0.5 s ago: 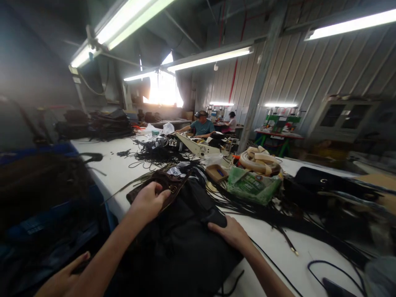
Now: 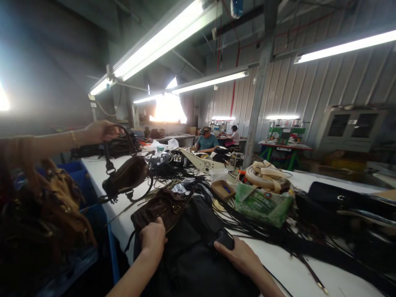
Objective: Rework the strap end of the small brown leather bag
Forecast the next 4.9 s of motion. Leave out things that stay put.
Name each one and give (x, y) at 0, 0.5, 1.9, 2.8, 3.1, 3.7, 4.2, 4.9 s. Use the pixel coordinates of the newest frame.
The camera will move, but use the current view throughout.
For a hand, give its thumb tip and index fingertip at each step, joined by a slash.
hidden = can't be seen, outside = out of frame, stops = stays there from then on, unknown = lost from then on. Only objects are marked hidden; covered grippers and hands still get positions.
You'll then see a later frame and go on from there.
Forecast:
large black bag: (195, 252) (202, 218) (193, 188) stops
small brown leather bag: (158, 213) (153, 204) (170, 228) (210, 263) stops
left hand: (162, 239)/(158, 224) (149, 212)/(149, 218) (157, 256)/(164, 247) outside outside outside/(150, 294) unknown
right hand: (217, 244)/(226, 245) (204, 190)/(207, 189) (192, 220)/(191, 213) outside outside (292, 263)/(291, 262) (179, 207)/(182, 205) (181, 210)/(183, 208)

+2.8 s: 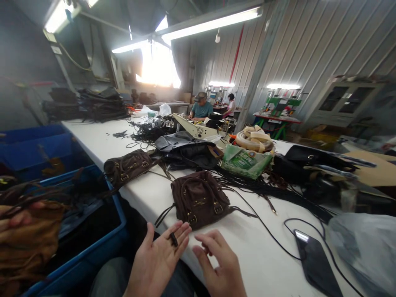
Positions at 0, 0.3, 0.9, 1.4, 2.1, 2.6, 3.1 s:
small black clip: (173, 240) (179, 246) hidden hidden hidden hidden hidden
thin brown leather strap: hidden hidden (174, 232) (174, 232) (174, 232) (174, 232) (165, 240)
left hand: (153, 219)/(182, 221) (176, 241)/(193, 234) (156, 223)/(150, 218) unknown
right hand: (200, 247)/(194, 240) (182, 253)/(175, 245) (262, 195)/(261, 196) (172, 162)/(176, 161) (174, 165)/(176, 164) (211, 238)/(209, 242) (167, 245)/(165, 238)

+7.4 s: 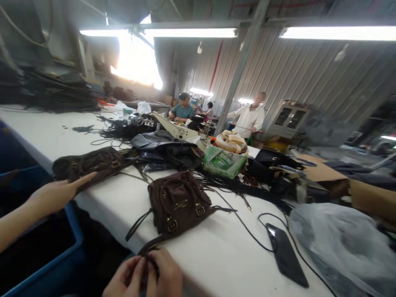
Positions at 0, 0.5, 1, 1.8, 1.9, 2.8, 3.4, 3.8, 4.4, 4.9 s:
thin brown leather strap: (147, 256) (146, 254) (146, 255) (144, 256) (143, 258) (139, 253) (139, 251) (139, 250) (148, 273) (136, 289)
left hand: (148, 257)/(144, 262) (144, 253)/(146, 259) (144, 254)/(146, 260) (142, 256)/(144, 260) (142, 256)/(144, 259) (136, 260)/(136, 251) (127, 263)/(138, 249) (130, 259)/(135, 248) (136, 285)/(139, 292) outside
right hand: (152, 263)/(144, 260) (160, 269)/(154, 254) (159, 269)/(152, 264) (152, 261)/(147, 265) (151, 260)/(147, 264) (144, 260)/(140, 259) (145, 257)/(138, 256) (145, 255)/(139, 256) unknown

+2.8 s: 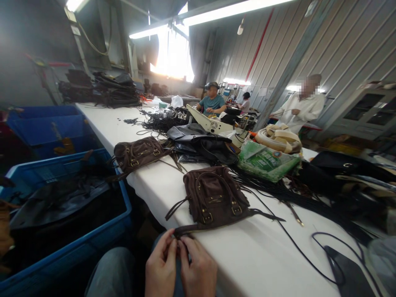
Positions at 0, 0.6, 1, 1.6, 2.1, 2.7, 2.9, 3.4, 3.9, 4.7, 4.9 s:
thin brown leather strap: (178, 236) (178, 234) (178, 233) (185, 255) (177, 266) (178, 249) (179, 252) (179, 270) (181, 271) (177, 283) (185, 286)
left hand: (175, 241)/(173, 233) (169, 241)/(178, 232) (171, 238)/(175, 231) (176, 262)/(177, 269) (181, 289)/(189, 291) (161, 248)/(167, 236) (170, 253)/(172, 268) (183, 280)/(184, 292) (183, 285)/outside (176, 286)/(184, 286) (184, 289)/outside

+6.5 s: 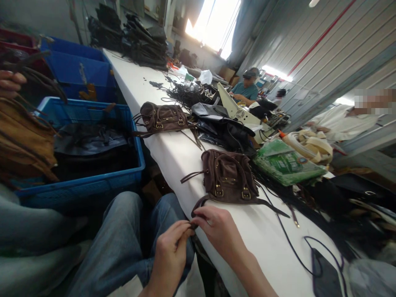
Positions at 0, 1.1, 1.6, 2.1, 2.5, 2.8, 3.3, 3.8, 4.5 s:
thin brown leather strap: (193, 223) (194, 226) (193, 226) (193, 226) (190, 224) (192, 226) (195, 228) (192, 231) (193, 232)
left hand: (189, 228)/(197, 227) (187, 237)/(195, 235) (187, 235)/(191, 232) (187, 233)/(190, 228) (183, 230)/(187, 219) (186, 231)/(190, 222) (187, 229)/(192, 224) (195, 233)/(193, 250) (196, 234)/(193, 251)
right hand: (196, 216)/(193, 218) (192, 232)/(187, 232) (193, 228)/(189, 227) (194, 228)/(192, 231) (190, 227)/(187, 233) (190, 228)/(189, 232) (196, 233)/(193, 242) (193, 232)/(192, 245) (192, 233)/(191, 247)

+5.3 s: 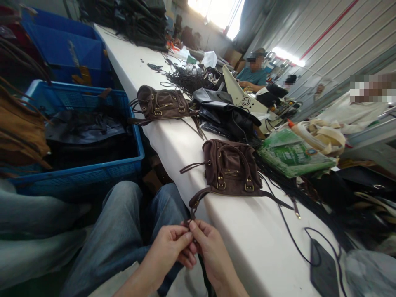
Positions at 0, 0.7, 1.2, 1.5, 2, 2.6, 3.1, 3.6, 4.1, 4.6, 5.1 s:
thin brown leather strap: (191, 224) (194, 222) (193, 225) (191, 225) (187, 223) (191, 230) (190, 224) (192, 227) (192, 226) (196, 219) (197, 219)
left hand: (199, 232)/(196, 247) (195, 233)/(189, 253) (193, 238)/(191, 253) (190, 241)/(189, 255) (184, 242)/(183, 249) (188, 249)/(186, 261) (183, 242)/(182, 251) (189, 249)/(186, 261) (189, 249)/(179, 262) (181, 225)/(186, 230) (202, 220)/(204, 224)
right hand: (191, 220)/(184, 229) (185, 224)/(188, 212) (189, 211)/(187, 217) (200, 204)/(188, 211) (196, 213)/(187, 210) (194, 210)/(191, 205) (193, 217)/(189, 208) (195, 211)/(192, 210) (199, 217)/(186, 216) (193, 223)/(189, 234) (198, 229)/(188, 223)

